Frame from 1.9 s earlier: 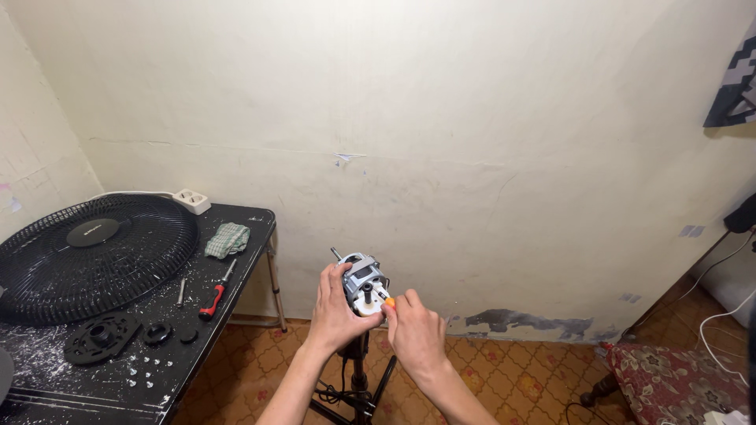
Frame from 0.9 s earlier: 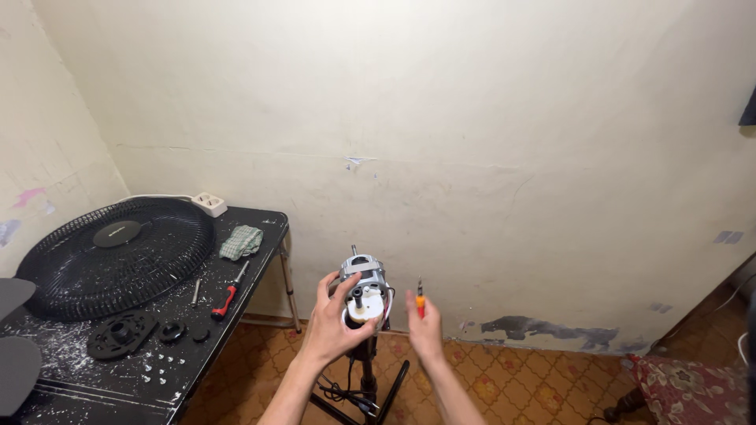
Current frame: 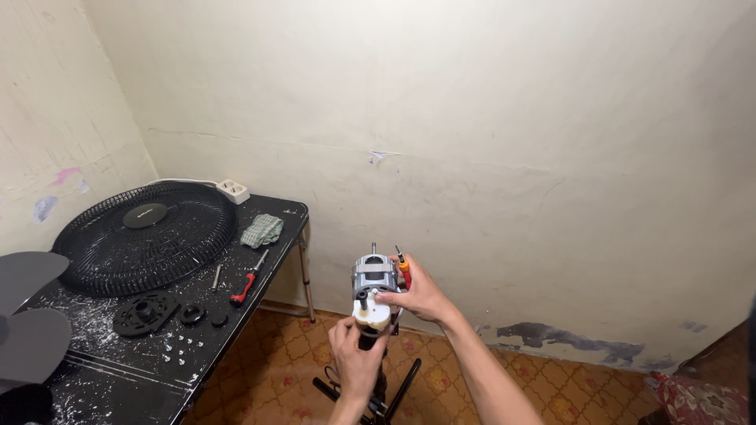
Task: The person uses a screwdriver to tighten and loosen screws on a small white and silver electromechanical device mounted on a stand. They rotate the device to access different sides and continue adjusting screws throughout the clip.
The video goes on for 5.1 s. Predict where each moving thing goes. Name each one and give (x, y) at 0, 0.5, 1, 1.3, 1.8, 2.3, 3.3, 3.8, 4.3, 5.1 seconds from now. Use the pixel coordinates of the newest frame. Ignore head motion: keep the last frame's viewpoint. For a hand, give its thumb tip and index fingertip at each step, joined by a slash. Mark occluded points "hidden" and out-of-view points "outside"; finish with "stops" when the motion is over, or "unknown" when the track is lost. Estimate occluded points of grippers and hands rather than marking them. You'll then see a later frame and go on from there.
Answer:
white and silver fan motor: (374, 289) (379, 289) (381, 288) (387, 285) (383, 286) (389, 290) (377, 296) (385, 292) (380, 290) (392, 293)
red and orange screwdriver: (404, 268) (425, 292) (399, 312) (392, 333) (413, 318) (429, 319) (408, 322) (424, 281) (425, 289) (431, 288)
left hand: (390, 335)/(370, 324) (395, 336)/(384, 323) (385, 336)/(381, 323) (385, 334)/(383, 322) (390, 334)/(383, 322) (391, 333)/(388, 322) (401, 325)/(344, 296) (402, 322)/(362, 271) (383, 339)/(349, 269) (399, 333)/(372, 313)
right hand: (378, 298)/(385, 263) (399, 293)/(412, 286) (383, 329)/(398, 303) (387, 335)/(400, 325) (391, 329)/(399, 306) (412, 322)/(417, 328) (397, 331)/(395, 326) (400, 300)/(410, 279) (391, 302)/(407, 278) (404, 301)/(412, 275)

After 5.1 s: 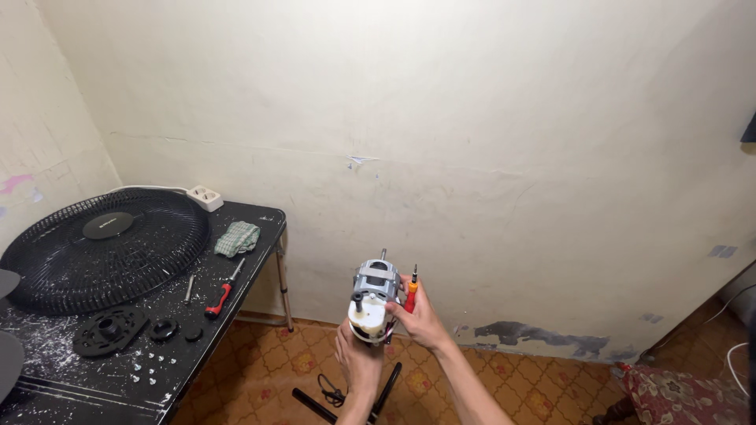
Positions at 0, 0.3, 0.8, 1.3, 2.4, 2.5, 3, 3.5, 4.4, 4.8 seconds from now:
white and silver fan motor: (373, 296) (382, 295) (392, 299) (399, 295) (397, 293) (397, 293) (398, 290) (398, 289) (394, 289) (392, 288)
red and orange screwdriver: (412, 289) (421, 294) (435, 307) (424, 345) (421, 317) (427, 319) (437, 310) (439, 309) (424, 296) (432, 292)
left hand: (381, 335)/(353, 316) (377, 345)/(338, 301) (401, 348)/(387, 277) (408, 336)/(398, 276) (422, 330)/(406, 281) (426, 330)/(404, 282) (429, 313)/(406, 277) (429, 313)/(405, 276) (422, 315)/(400, 275) (420, 319)/(398, 274)
right hand: (386, 304)/(394, 277) (397, 302)/(405, 272) (435, 310)/(428, 323) (427, 331)/(411, 343) (426, 319)/(422, 332) (433, 308)/(422, 330) (431, 308)/(442, 312) (433, 314)/(442, 302) (425, 303)/(423, 294) (415, 288)/(414, 298)

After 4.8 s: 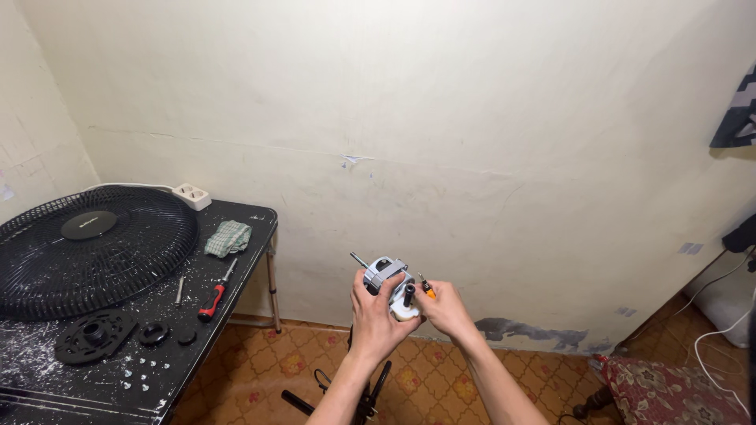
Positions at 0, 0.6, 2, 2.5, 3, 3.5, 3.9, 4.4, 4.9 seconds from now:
white and silver fan motor: (392, 287) (390, 285) (365, 275) (360, 273) (363, 275) (370, 282) (371, 299) (371, 291) (385, 295)
red and orange screwdriver: (429, 290) (424, 288) (401, 276) (398, 278) (399, 281) (407, 284) (409, 293) (411, 290) (421, 284)
left hand: (420, 317)/(399, 272) (414, 320)/(396, 273) (368, 300)/(341, 273) (360, 299)/(335, 273) (349, 307)/(345, 292) (370, 321)/(348, 288) (354, 308)/(347, 271) (350, 331)/(349, 289) (395, 348)/(376, 316)
right hand: (412, 286)/(411, 296) (410, 287)/(414, 293) (372, 289)/(387, 256) (366, 288)/(390, 256) (365, 290)/(390, 257) (376, 299)/(396, 259) (385, 314)/(387, 269) (384, 306)/(394, 268) (403, 302)/(396, 260)

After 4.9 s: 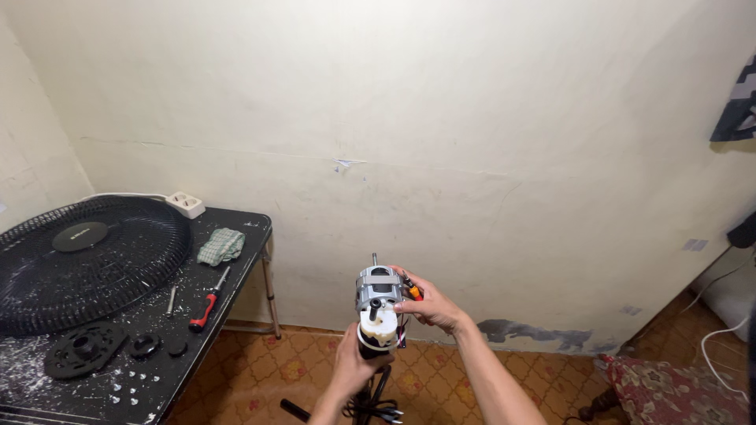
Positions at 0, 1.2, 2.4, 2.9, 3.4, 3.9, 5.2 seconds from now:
white and silver fan motor: (378, 302) (370, 303) (367, 300) (363, 300) (364, 298) stops
red and orange screwdriver: (413, 290) (407, 295) (413, 317) (407, 322) (402, 320) stops
left hand: (390, 356)/(370, 323) (379, 349)/(380, 335) (380, 350)/(378, 334) (371, 351)/(374, 337) (378, 347)/(377, 331) (371, 341)/(376, 333) (377, 341)/(367, 335)
right hand: (395, 310)/(389, 266) (390, 311)/(380, 268) (387, 315)/(386, 307) (376, 336)/(379, 316) (372, 337)/(382, 313) (373, 334)/(375, 313) (372, 331)/(374, 317)

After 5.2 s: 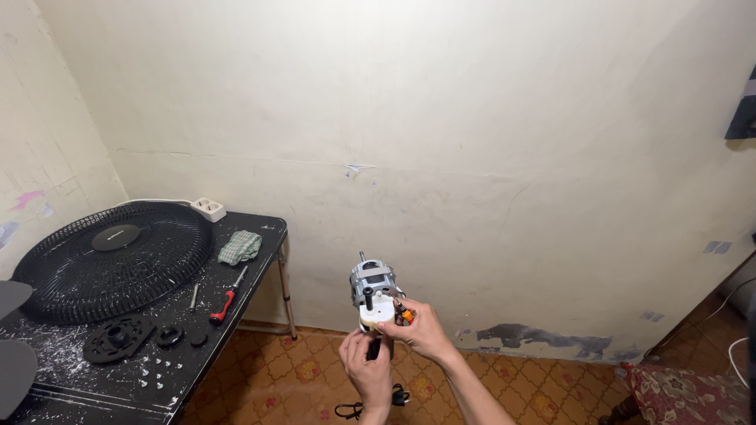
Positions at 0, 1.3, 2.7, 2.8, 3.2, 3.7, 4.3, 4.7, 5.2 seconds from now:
red and orange screwdriver: (406, 314) (409, 314) (405, 279) (405, 279) (398, 283) (403, 277) (431, 288) (421, 352) (414, 342)
left hand: (386, 337)/(376, 331) (383, 334)/(380, 326) (373, 335)/(360, 318) (377, 343)/(350, 313) (389, 360)/(380, 334) (378, 355)/(364, 292) (387, 325)/(378, 267) stops
right hand: (380, 325)/(382, 313) (382, 323)/(381, 312) (380, 302)/(383, 269) (380, 304)/(382, 269) (375, 310)/(376, 274) (379, 301)/(379, 266) (416, 280)/(413, 271) (403, 339)/(400, 338) (398, 333)/(388, 323)

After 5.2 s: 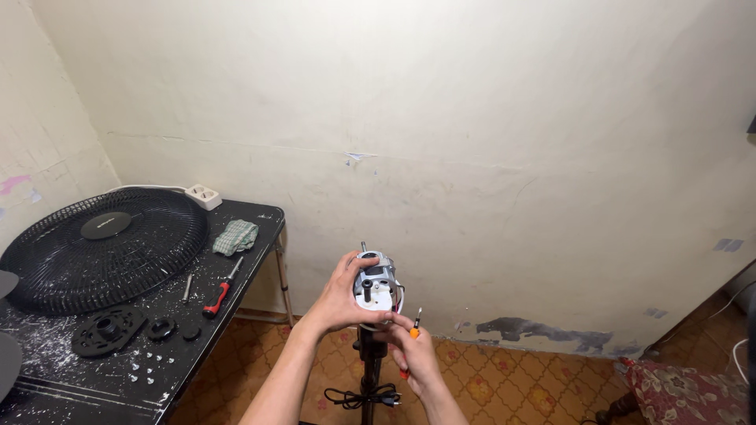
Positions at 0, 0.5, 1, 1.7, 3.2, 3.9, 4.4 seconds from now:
red and orange screwdriver: (412, 338) (411, 339) (413, 340) (413, 340) (433, 333) (408, 329) (439, 317)
right hand: (396, 329)/(386, 318) (393, 327)/(386, 318) (394, 329)/(385, 320) (398, 309)/(386, 324) (426, 313)/(425, 324) (384, 348)/(399, 317) (428, 323)/(430, 307)

